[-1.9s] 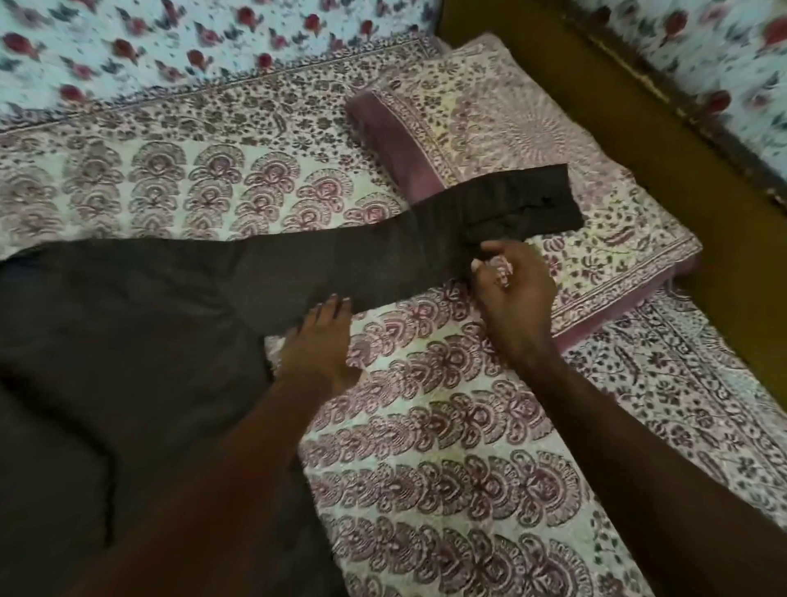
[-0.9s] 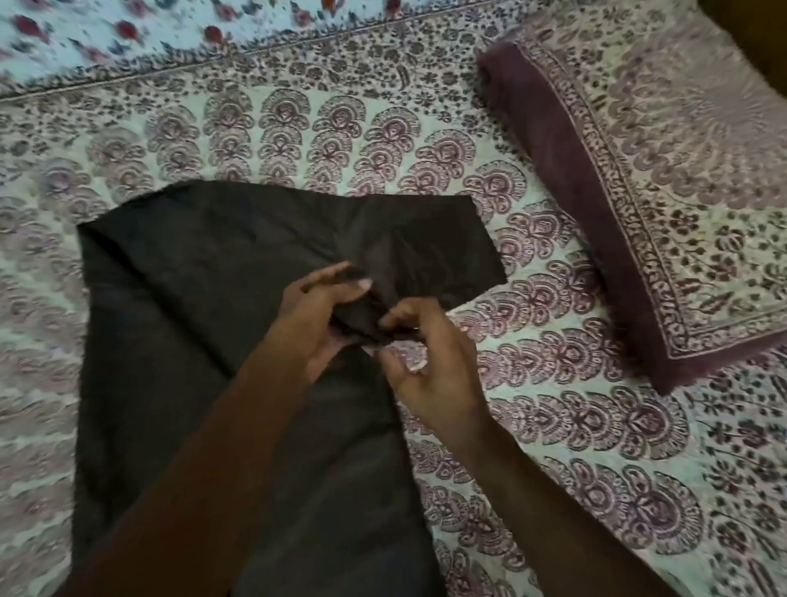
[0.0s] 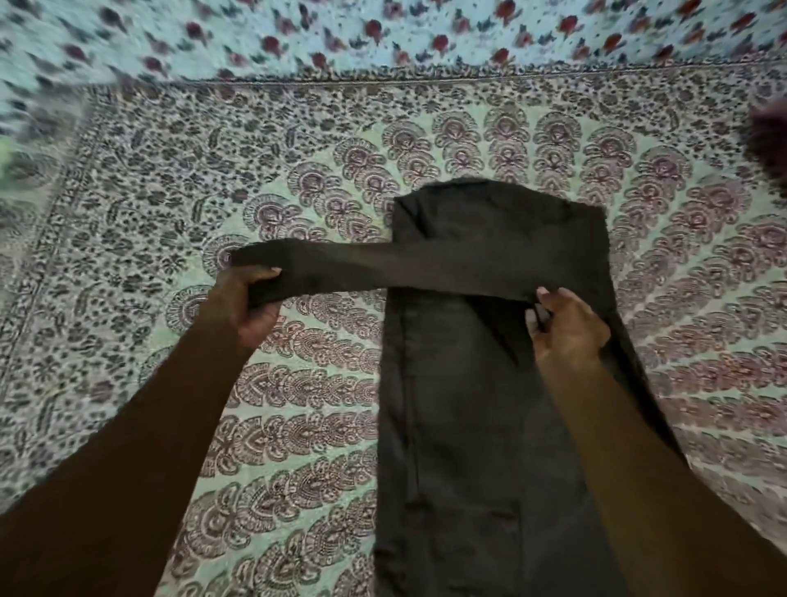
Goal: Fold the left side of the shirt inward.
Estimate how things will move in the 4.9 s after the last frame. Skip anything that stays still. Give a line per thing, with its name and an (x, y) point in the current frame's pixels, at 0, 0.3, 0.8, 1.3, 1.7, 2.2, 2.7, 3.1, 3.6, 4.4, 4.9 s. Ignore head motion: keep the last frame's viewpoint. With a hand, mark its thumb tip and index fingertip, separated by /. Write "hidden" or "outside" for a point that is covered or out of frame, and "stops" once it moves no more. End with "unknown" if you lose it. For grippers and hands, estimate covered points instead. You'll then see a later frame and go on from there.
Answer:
dark brown long-sleeved shirt: (498, 394) (497, 393) (497, 388) (486, 393) (486, 403) (475, 406) (471, 421) (463, 412) (467, 411) (457, 405) (455, 401)
left hand: (277, 284)/(284, 258) (239, 277)/(224, 270) (266, 305)/(248, 268) (358, 328)/(364, 279) (469, 359)/(483, 320) (576, 475)/(579, 445) outside outside outside outside (584, 509)/(585, 493)
right hand: (536, 296)/(549, 289) (505, 300)/(523, 296) (510, 310)/(518, 307) (527, 324)/(537, 318) (569, 382)/(595, 367) (664, 496)/(643, 502) outside outside outside (629, 585)/(588, 538) (620, 556)/(587, 499)

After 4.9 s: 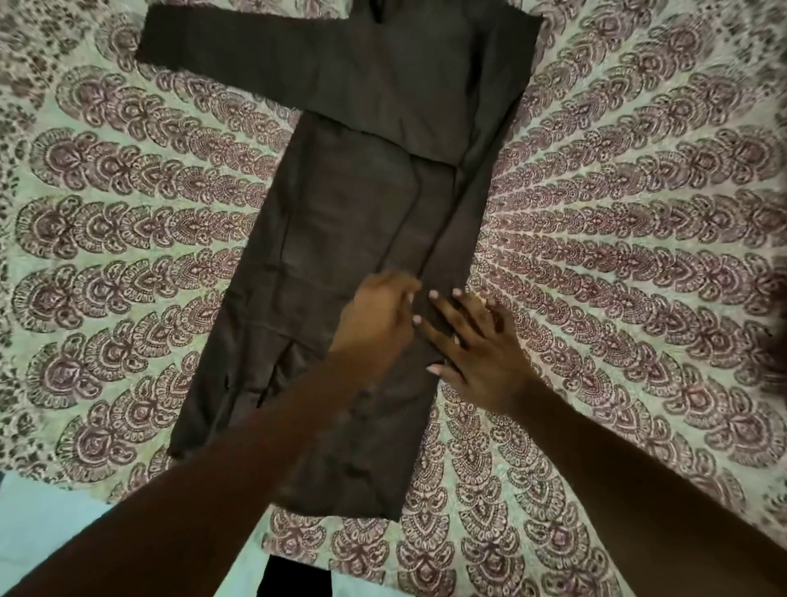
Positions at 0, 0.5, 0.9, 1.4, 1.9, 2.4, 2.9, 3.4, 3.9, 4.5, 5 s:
dark brown long-sleeved shirt: (369, 234) (376, 218) (363, 224) (366, 243) (359, 247) (364, 252) (365, 245) (371, 231) (374, 224) (376, 207) (374, 209)
left hand: (402, 297)/(415, 293) (441, 197)/(436, 186) (425, 214)/(425, 212) (381, 387)/(367, 376) (383, 441)/(373, 406) (393, 484)/(377, 396) (412, 388)/(412, 355) (460, 253)/(459, 211) (460, 250)/(458, 210) (456, 254)/(456, 215) (455, 256)/(455, 215)
right hand: (431, 361)/(425, 314) (435, 358)/(428, 312) (436, 357)/(428, 311) (435, 360)/(425, 314) (412, 393)/(389, 358) (421, 381)/(394, 334) (447, 282)/(437, 233) (488, 158)/(487, 148) (498, 76)/(503, 50) (494, 69)/(491, 52) (476, 60)/(475, 46)

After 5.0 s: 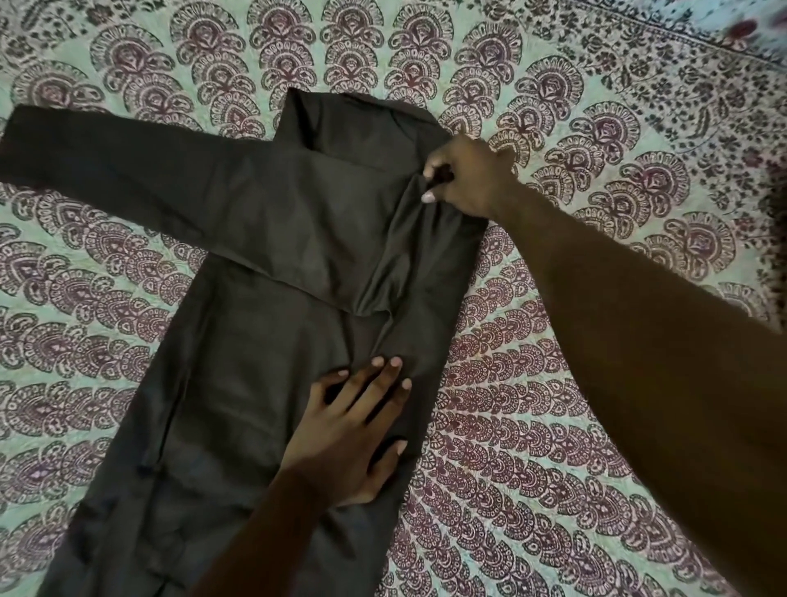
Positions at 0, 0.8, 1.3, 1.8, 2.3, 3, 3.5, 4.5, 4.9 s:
dark brown long-sleeved shirt: (301, 363) (305, 352) (299, 361) (284, 412) (272, 427) (285, 393) (302, 370) (249, 408) (243, 488)
left hand: (395, 440)/(398, 383) (396, 442)/(399, 382) (398, 441)/(400, 382) outside/(319, 542) outside (165, 248)/(151, 209) (101, 191)/(33, 133) (214, 366)/(211, 347) outside
right hand: (427, 194)/(427, 177) (449, 209)/(482, 157) (441, 300)/(449, 252) (372, 502)/(390, 435) outside (320, 332)/(362, 283) (326, 308)/(353, 285) (346, 320)/(355, 316) outside

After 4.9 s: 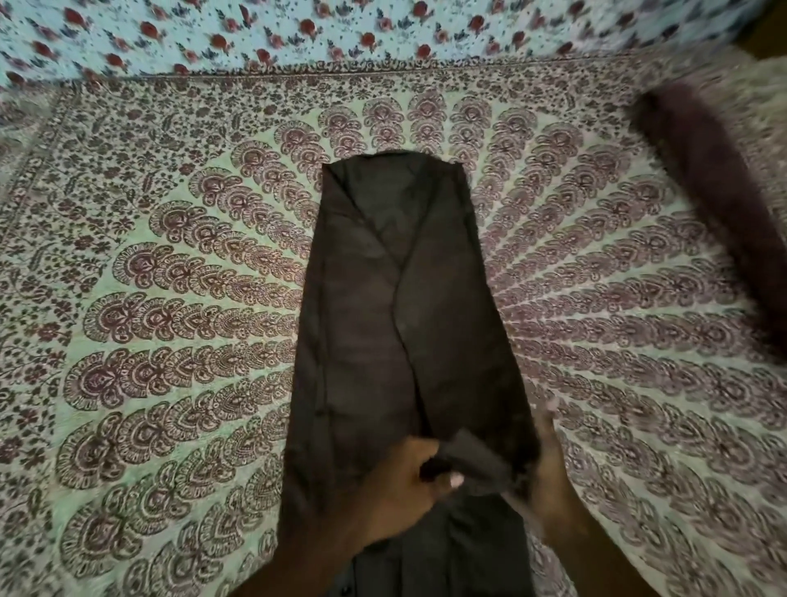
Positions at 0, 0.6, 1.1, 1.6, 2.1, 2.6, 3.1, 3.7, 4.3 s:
dark brown long-sleeved shirt: (400, 357) (407, 386) (401, 399) (398, 387) (397, 384) (397, 369) (399, 351) (403, 316) (399, 300)
left hand: (460, 472)/(469, 468) outside/(458, 560) (440, 591)/(445, 582) outside/(408, 584) outside/(414, 580) (428, 553)/(417, 461) (431, 430)/(422, 429) (415, 341)/(408, 310) (413, 346)/(407, 312)
right hand: (537, 397)/(480, 388) (470, 533)/(470, 504) (470, 537)/(462, 518) (449, 547)/(465, 534) (466, 542)/(491, 514) (466, 498)/(468, 455) (448, 368)/(444, 345) (444, 273)/(439, 255) (433, 224)/(421, 194)

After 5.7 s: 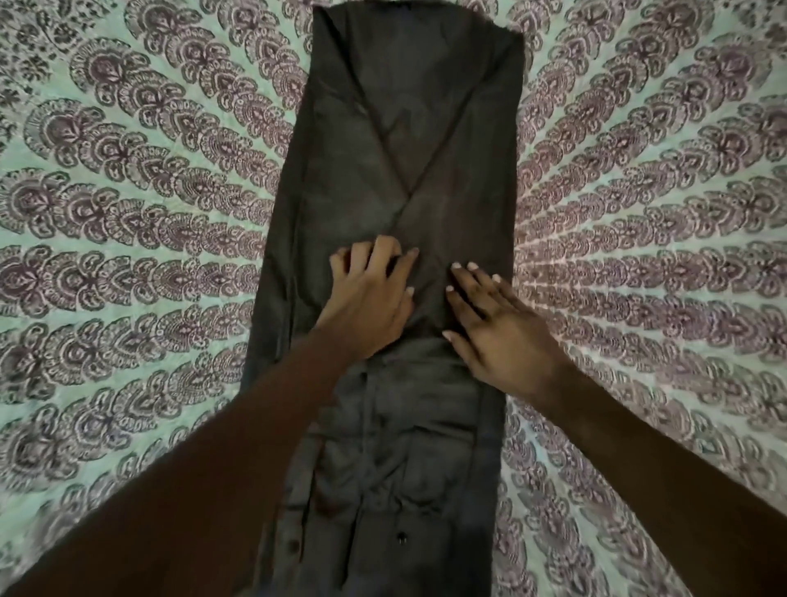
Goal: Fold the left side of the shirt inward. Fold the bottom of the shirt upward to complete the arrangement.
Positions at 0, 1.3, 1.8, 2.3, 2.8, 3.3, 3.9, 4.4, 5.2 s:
dark brown long-sleeved shirt: (393, 283) (382, 309) (381, 309) (380, 247) (397, 224) (396, 217) (397, 214) (391, 207) (397, 99)
left hand: (408, 293)/(404, 249) (184, 524)/(265, 460) (231, 523)/(271, 504) (258, 349)/(277, 329) (274, 275)/(272, 289) (276, 285)/(246, 262) (346, 313)/(328, 249) (304, 387)/(293, 332) (228, 84)/(256, 90)
right hand: (449, 327)/(459, 286) (520, 552)/(436, 519) (457, 545)/(441, 514) (495, 381)/(479, 346) (480, 286)/(486, 291) (500, 261)/(532, 253) (421, 293)/(446, 244) (471, 378)/(504, 324) (539, 177)/(537, 96)

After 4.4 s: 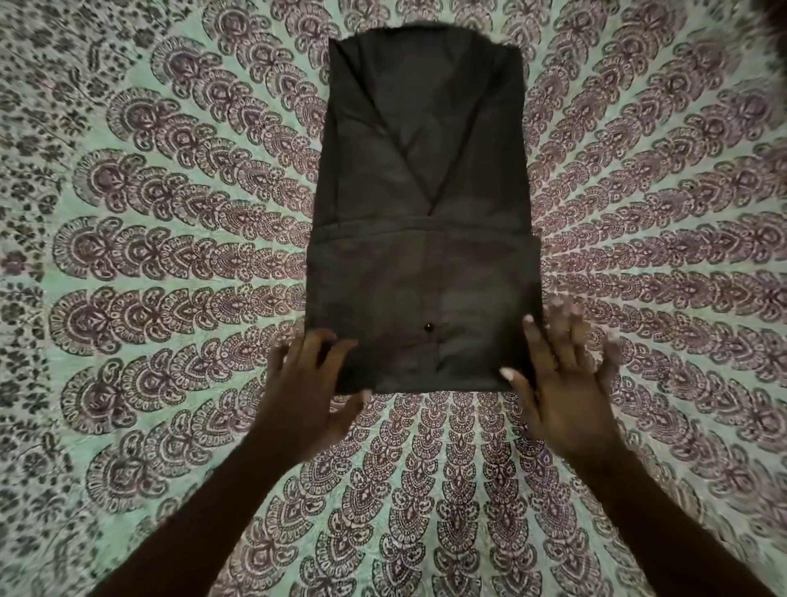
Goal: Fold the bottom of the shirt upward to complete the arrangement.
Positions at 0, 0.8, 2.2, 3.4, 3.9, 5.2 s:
dark brown long-sleeved shirt: (424, 222) (430, 131) (421, 110) (324, 62) outside outside
left hand: (365, 389)/(347, 342) (285, 134)/(309, 137) (370, 102)/(329, 70) (243, 191)/(275, 197) outside outside
right hand: (513, 364)/(534, 314) (557, 184)/(549, 115) (460, 95)/(486, 66) (349, 83)/(329, 28) outside outside/(31, 518)

